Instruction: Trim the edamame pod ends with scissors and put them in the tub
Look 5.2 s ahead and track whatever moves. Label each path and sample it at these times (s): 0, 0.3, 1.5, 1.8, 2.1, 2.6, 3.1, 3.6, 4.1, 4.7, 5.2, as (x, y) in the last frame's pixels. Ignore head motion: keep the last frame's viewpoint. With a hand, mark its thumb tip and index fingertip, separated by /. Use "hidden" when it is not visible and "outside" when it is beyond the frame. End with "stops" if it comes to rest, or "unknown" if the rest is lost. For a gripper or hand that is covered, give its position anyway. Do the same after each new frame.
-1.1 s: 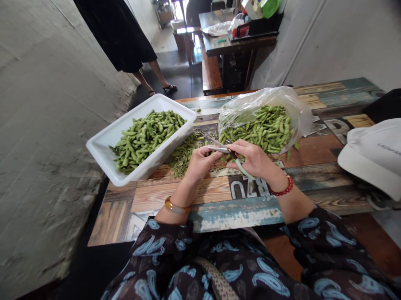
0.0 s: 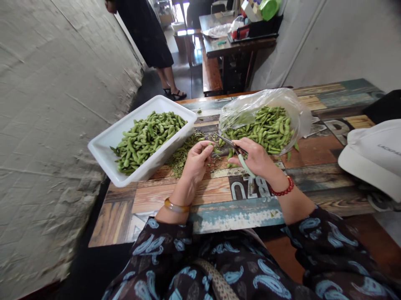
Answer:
scissors with pale green handles: (237, 151) (235, 151) (244, 143) (242, 145) (242, 146) (239, 147) (230, 154) (230, 155) (238, 148) (231, 152) (230, 153)
green edamame pod: hidden hidden hidden hidden (231, 158) (213, 147) (208, 152) (210, 153) (216, 146) (207, 147) (206, 151)
left hand: (216, 148)/(214, 146) (212, 146)/(208, 144) (225, 153)/(222, 154) (234, 160)/(234, 161) (235, 163)/(236, 164) (218, 148)/(216, 146) (221, 151)/(221, 151) (222, 152)/(221, 153) (214, 146)/(210, 147) (215, 147)/(213, 147) (219, 151)/(220, 148)
right hand: (228, 161)/(228, 146) (227, 164)/(226, 146) (233, 150)/(235, 136) (232, 151)/(234, 138) (232, 152)/(234, 139) (230, 156)/(231, 140) (225, 168)/(222, 150) (226, 166)/(223, 151) (229, 156)/(230, 142) (227, 163)/(225, 146) (227, 164)/(222, 146)

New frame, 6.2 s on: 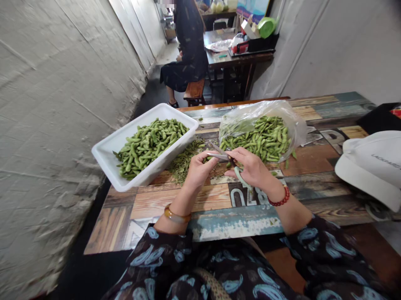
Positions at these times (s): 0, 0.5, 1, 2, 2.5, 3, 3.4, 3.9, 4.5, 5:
scissors with pale green handles: (231, 160) (231, 161) (249, 151) (241, 155) (235, 160) (231, 161) (232, 161) (236, 158) stops
green edamame pod: hidden hidden hidden (222, 158) (213, 154) (211, 159) (210, 159) (215, 153) (211, 156) (214, 153)
left hand: (220, 158)/(221, 156) (221, 158)/(221, 157) (226, 159)/(221, 162) (224, 158)/(225, 155) (219, 155)/(218, 154) (221, 158)/(221, 156) (222, 159)/(222, 157) (216, 154)/(212, 153) (220, 156)/(215, 155) (214, 153)/(211, 151)
right hand: (226, 173)/(223, 154) (226, 172)/(223, 156) (237, 154)/(238, 141) (231, 160)/(232, 147) (228, 170)/(226, 154) (227, 173)/(223, 155) (226, 173)/(223, 156) (227, 168)/(228, 152) (225, 173)/(225, 155) (226, 170)/(226, 156)

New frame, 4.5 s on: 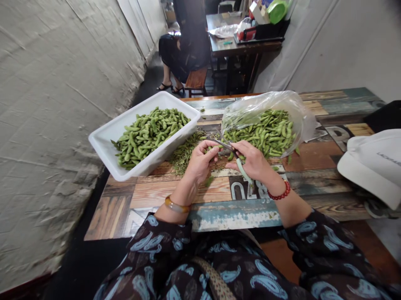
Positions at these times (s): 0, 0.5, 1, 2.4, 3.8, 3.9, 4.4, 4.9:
scissors with pale green handles: (236, 152) (237, 153) (247, 146) (262, 137) (244, 149) (238, 151) (233, 156) (233, 157)
left hand: (223, 149)/(217, 148) (216, 145)/(213, 142) (214, 170)/(212, 172) (230, 143)/(230, 142) (226, 152)/(221, 151) (224, 152)/(220, 150) (226, 154)/(226, 154) (224, 154)/(226, 155)
right hand: (226, 166)/(227, 147) (228, 163)/(228, 148) (236, 152)/(237, 138) (249, 140)/(251, 127) (234, 157)/(235, 140) (230, 164)/(231, 145) (227, 170)/(224, 150) (228, 170)/(224, 152)

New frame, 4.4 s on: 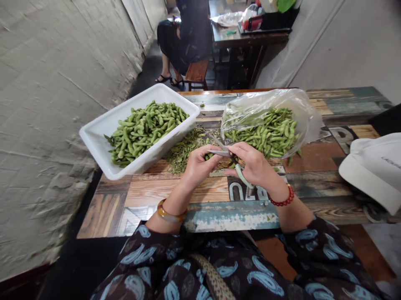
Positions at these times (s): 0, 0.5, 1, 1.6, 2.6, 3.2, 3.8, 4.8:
scissors with pale green handles: (232, 157) (232, 157) (234, 150) (233, 154) (247, 146) (247, 147) (239, 151) (235, 154)
small bunch of edamame pods: (209, 156) (209, 156) (206, 148) (208, 152) (215, 161) (215, 159) (214, 157) (213, 153)
left hand: (225, 155)/(225, 154) (223, 155)/(225, 155) (213, 147)/(209, 145) (222, 153)/(214, 151) (222, 154)/(219, 153) (230, 160)/(229, 162) (224, 151)/(220, 152) (226, 151)/(229, 150)
right hand: (226, 171)/(223, 149) (226, 170)/(223, 152) (226, 165)/(228, 143) (224, 170)/(225, 147) (235, 152)/(238, 137) (235, 152)/(237, 137) (229, 163)/(231, 145) (228, 168)/(226, 149)

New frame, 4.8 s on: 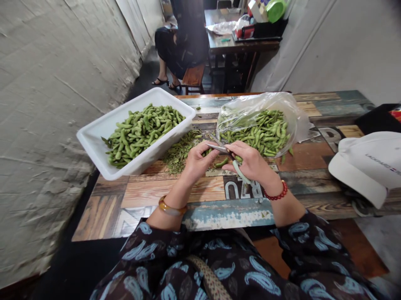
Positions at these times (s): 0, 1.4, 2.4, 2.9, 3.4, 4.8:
scissors with pale green handles: (230, 153) (229, 153) (238, 145) (238, 145) (239, 147) (232, 151)
small bunch of edamame pods: (209, 152) (210, 159) (206, 158) (166, 125) hidden hidden
left hand: (221, 150)/(223, 150) (220, 151)/(216, 150) (213, 145)/(211, 149) (179, 121)/(178, 121) (152, 138)/(154, 124) (156, 139)/(158, 126)
right hand: (223, 167)/(221, 149) (220, 167)/(221, 146) (228, 152)/(229, 140) (230, 150)/(230, 140) (230, 151)/(231, 140) (226, 160)/(225, 145)

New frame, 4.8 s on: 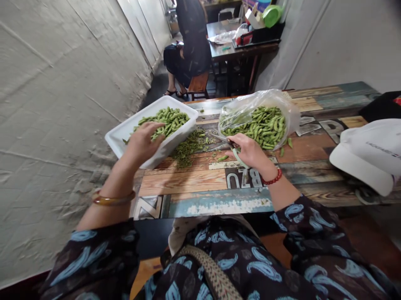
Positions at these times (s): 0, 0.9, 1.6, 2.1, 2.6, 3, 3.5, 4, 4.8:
scissors with pale green handles: (231, 145) (241, 137) (227, 146) (227, 148) (228, 147) stops
green edamame pod: hidden (220, 142) (211, 143) (211, 146) (211, 145) (209, 139) stops
left hand: (166, 137)/(167, 127) (221, 140)/(221, 139) (217, 141)/(220, 141) (220, 145)/(225, 145) (219, 144)/(220, 143) (208, 137)/(207, 137) stops
right hand: (226, 153)/(225, 140) (231, 142)/(230, 128) (224, 157)/(221, 141) (222, 161)/(220, 144) (222, 156)/(222, 143) (220, 156)/(222, 137) (220, 157)/(219, 138) (220, 156)/(220, 137) (222, 154)/(222, 137)

